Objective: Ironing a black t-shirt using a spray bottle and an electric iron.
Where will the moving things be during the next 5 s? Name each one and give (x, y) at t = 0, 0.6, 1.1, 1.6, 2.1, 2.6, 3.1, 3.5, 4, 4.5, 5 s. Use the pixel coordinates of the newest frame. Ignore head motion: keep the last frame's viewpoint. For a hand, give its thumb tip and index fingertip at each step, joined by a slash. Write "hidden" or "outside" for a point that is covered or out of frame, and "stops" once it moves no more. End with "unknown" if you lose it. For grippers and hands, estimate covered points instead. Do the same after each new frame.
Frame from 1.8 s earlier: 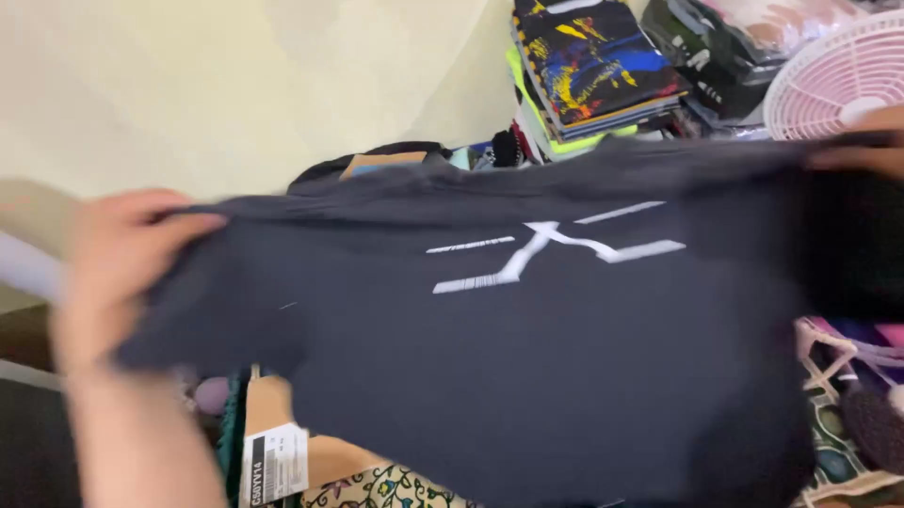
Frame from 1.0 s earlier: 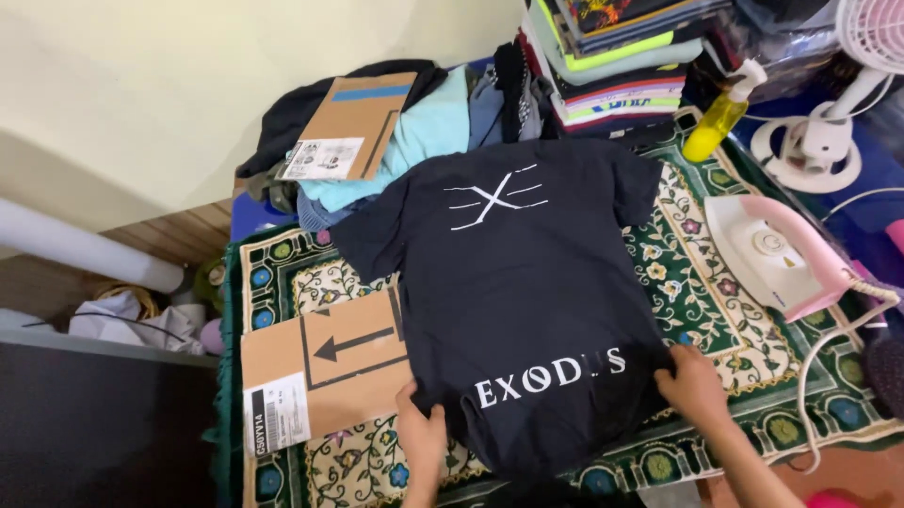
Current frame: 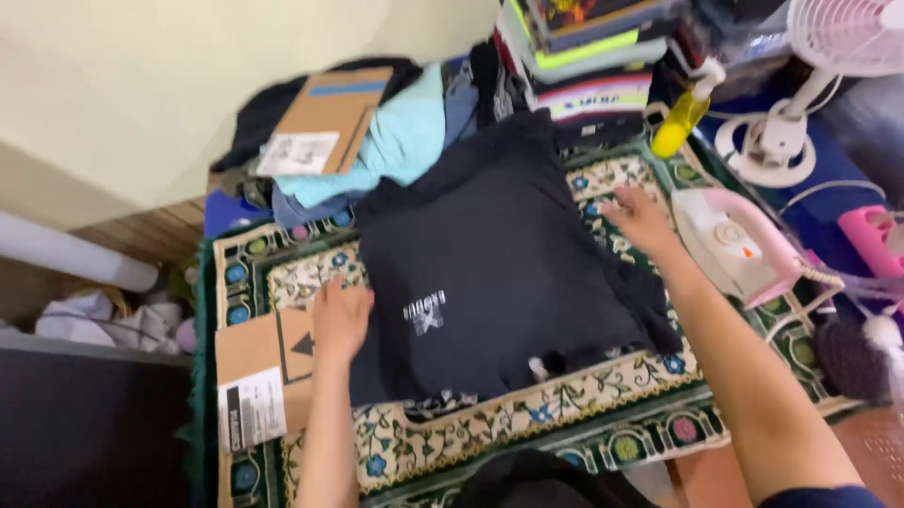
cardboard sheet with black arrow: (280, 370) (280, 370) (280, 370) (280, 370) (280, 370) (280, 370) (280, 370) (280, 370) (280, 370) (280, 370) (262, 345)
left hand: (369, 297)/(342, 277) (336, 345)/(323, 334) (557, 395)/(560, 381) (559, 410)/(563, 406) (649, 279)/(660, 273) (670, 252)/(670, 236) (623, 380)/(622, 344) (592, 399)/(598, 371) (479, 416)/(472, 386) (320, 350)/(306, 353) (254, 388)/(231, 391)
right hand: (607, 209)/(623, 194) (680, 278)/(694, 274) (691, 303)/(688, 282) (716, 325)/(720, 323) (693, 328)/(698, 336) (707, 318)/(730, 322) (628, 295)/(638, 258) (626, 295)/(637, 257) (606, 301)/(620, 261) (450, 398)/(432, 377) (457, 407)/(430, 361)

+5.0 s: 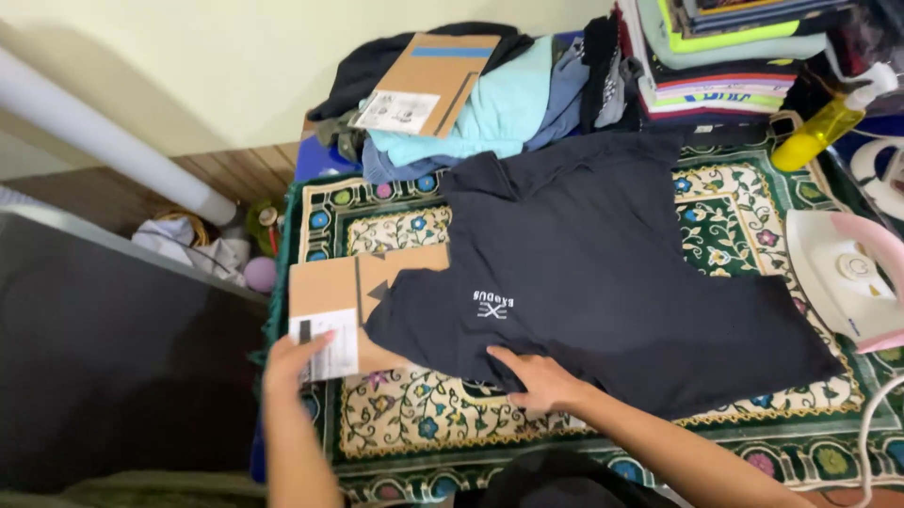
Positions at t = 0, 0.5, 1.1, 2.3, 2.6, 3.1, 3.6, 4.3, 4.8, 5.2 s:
black EXODUS t-shirt: (572, 268) (556, 275) (566, 247) (556, 253) (575, 258) (512, 240) (538, 278) (551, 266) (561, 273) (561, 270)
cardboard sheet with black arrow: (360, 303) (327, 77) (400, 81) stops
left hand: (315, 338)/(292, 336) (295, 201)/(298, 201) (368, 309)/(363, 308) (356, 336)/(346, 307) (351, 336)/(340, 315) (341, 322)/(339, 301) (388, 307)/(365, 286) (345, 340)/(326, 353) (501, 421)/(513, 404) (494, 388)/(501, 371)
right hand: (513, 399)/(492, 348) (507, 406)/(501, 375) (504, 384)/(498, 362) (379, 281)/(373, 274) (375, 268)/(374, 266) (362, 339)/(355, 305) (671, 328)/(687, 297) (793, 329)/(819, 337) (641, 435)/(635, 415) (643, 360)/(647, 326)

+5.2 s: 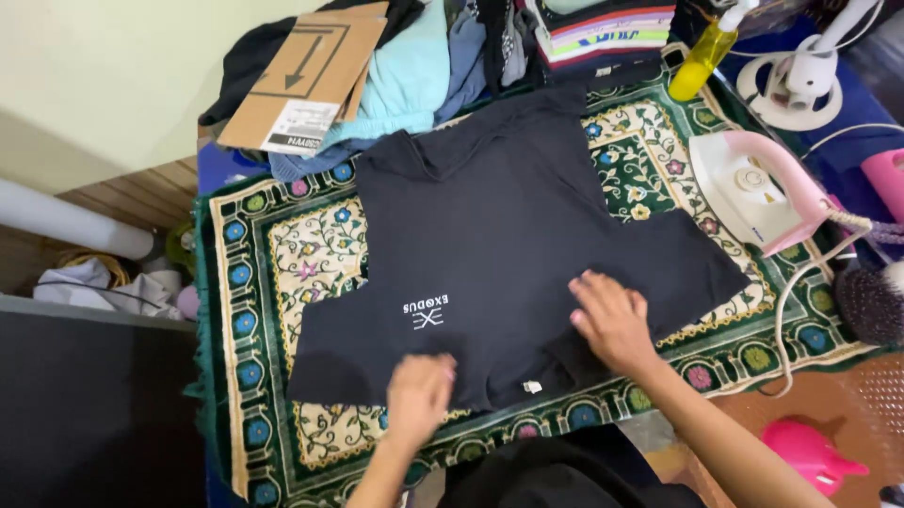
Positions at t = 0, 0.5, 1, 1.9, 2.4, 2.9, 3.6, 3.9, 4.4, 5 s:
black EXODUS t-shirt: (492, 247) (485, 268) (480, 243) (487, 259) (487, 259) (481, 251) (463, 220) (468, 217) (477, 216) (481, 203)
left hand: (444, 379)/(447, 360) (313, 387)/(278, 390) (349, 391)/(307, 371) (403, 422)/(385, 386) (445, 346)/(452, 333) (376, 144)/(381, 141) (313, 115)/(314, 122) (349, 124)/(328, 112) (395, 143)/(375, 108) (576, 237)/(583, 206)
right hand: (582, 319)/(580, 286) (701, 302)/(736, 299) (669, 321)/(698, 287) (655, 357)/(663, 319) (580, 325)/(566, 318) (566, 103)/(567, 100) (542, 62)/(546, 57) (533, 78)/(540, 43) (540, 94)/(533, 55) (527, 34)/(525, 27)

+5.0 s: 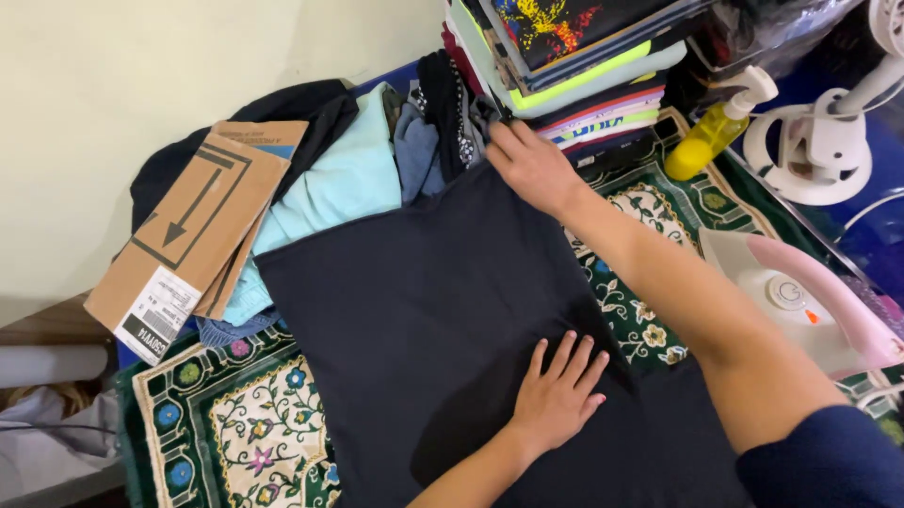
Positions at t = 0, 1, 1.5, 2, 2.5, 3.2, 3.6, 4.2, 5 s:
black EXODUS t-shirt: (473, 409) (489, 381) (474, 381) (477, 380) (498, 385) (469, 370) (486, 366) (477, 379) (483, 345)
yellow spray bottle: (709, 137) (709, 137) (709, 137) (709, 137) (709, 137) (709, 137) (709, 137) (699, 310) (561, 454)
left hand: (599, 395)/(602, 352) (548, 214)/(555, 210) (552, 200)/(558, 192) (548, 197)/(550, 188) (349, 304)/(323, 302) (310, 298)/(290, 312) (407, 338)/(374, 304) (543, 462)/(523, 418) outside
right hand: (500, 151)/(497, 144) (614, 333)/(636, 332) (683, 382)/(701, 368) (622, 356)/(628, 317) (561, 225)/(578, 213) (541, 200)/(562, 183) (569, 265)/(575, 222) (679, 270)/(702, 229) (488, 435)/(507, 417)

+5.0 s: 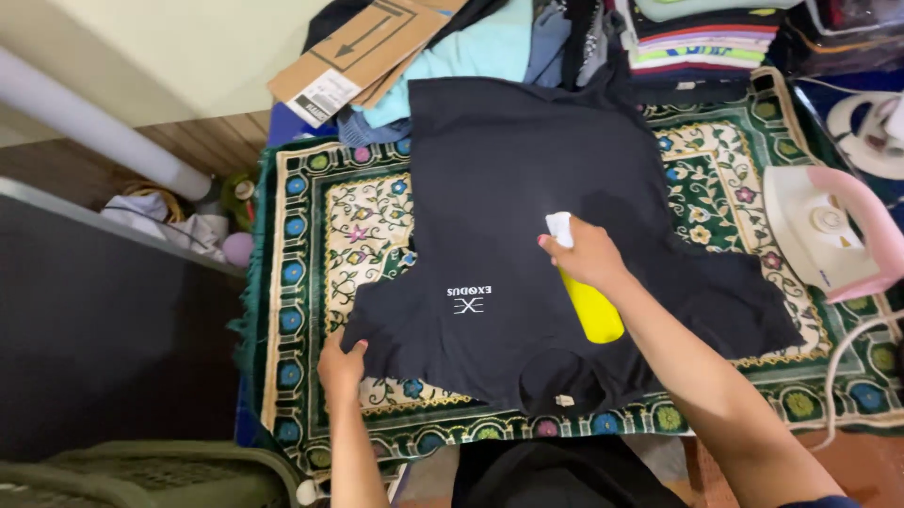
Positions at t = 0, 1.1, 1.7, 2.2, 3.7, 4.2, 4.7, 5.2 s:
black EXODUS t-shirt: (537, 233) (533, 242) (544, 254) (513, 255) (559, 234) stops
yellow spray bottle: (589, 296) (745, 451) (749, 409) (710, 176) (714, 156) stops
pink and white electric iron: (833, 230) (833, 230) (833, 230) (833, 230) (750, 310) (754, 356) (756, 345) (709, 345)
left hand: (360, 340)/(339, 337) (336, 332)/(317, 323) (361, 353)/(331, 340) (323, 358)/(308, 361) (685, 376)/(689, 358) (673, 275)/(683, 260) (668, 241)/(656, 231) (650, 378)/(661, 356)
right hand: (543, 243)/(559, 245) (690, 368)/(712, 362) (722, 331)/(739, 332) (734, 144)/(756, 122) (766, 303)/(792, 282) (771, 334)/(789, 330) (763, 315)/(785, 328) (712, 325)/(741, 327)

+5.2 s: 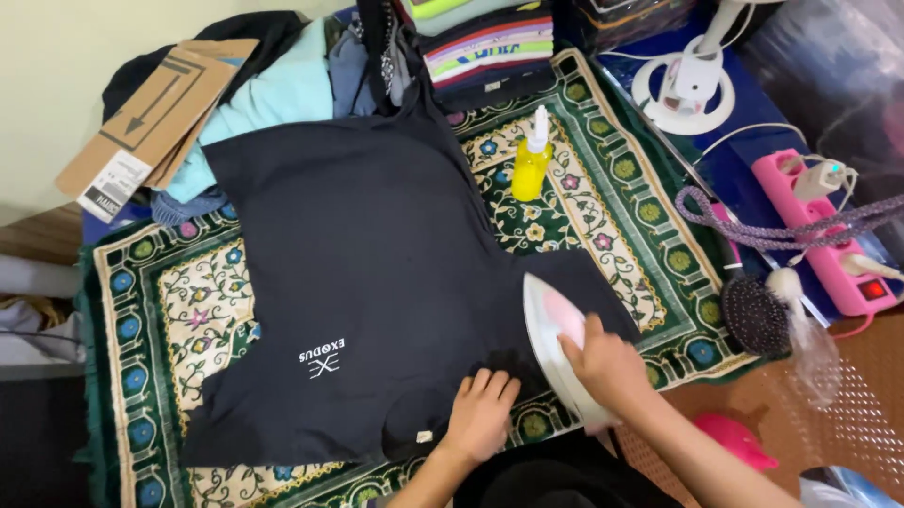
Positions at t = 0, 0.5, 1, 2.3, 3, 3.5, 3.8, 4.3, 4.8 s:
black EXODUS t-shirt: (374, 282) (374, 282) (374, 282) (388, 260) (340, 276) (340, 275) (345, 285) (342, 273) (349, 277)
pink and white electric iron: (568, 346) (554, 346) (607, 340) (499, 347) (410, 422) (452, 311) (432, 368) (439, 294) (386, 313)
left hand: (508, 401)/(515, 376) (505, 402)/(511, 382) (491, 410)/(492, 380) (232, 412)/(205, 413) (206, 438)/(184, 421) (433, 442)/(438, 416) (445, 457)/(446, 438) (423, 463)/(428, 439) (316, 468)/(315, 446)
right hand: (561, 330)/(590, 323) (553, 327)/(579, 318) (614, 323)/(634, 308) (515, 300)/(551, 295) (450, 378)/(490, 362) (468, 267)/(505, 260) (455, 335)/(492, 321) (451, 260)/(486, 252) (402, 282)/(437, 261)

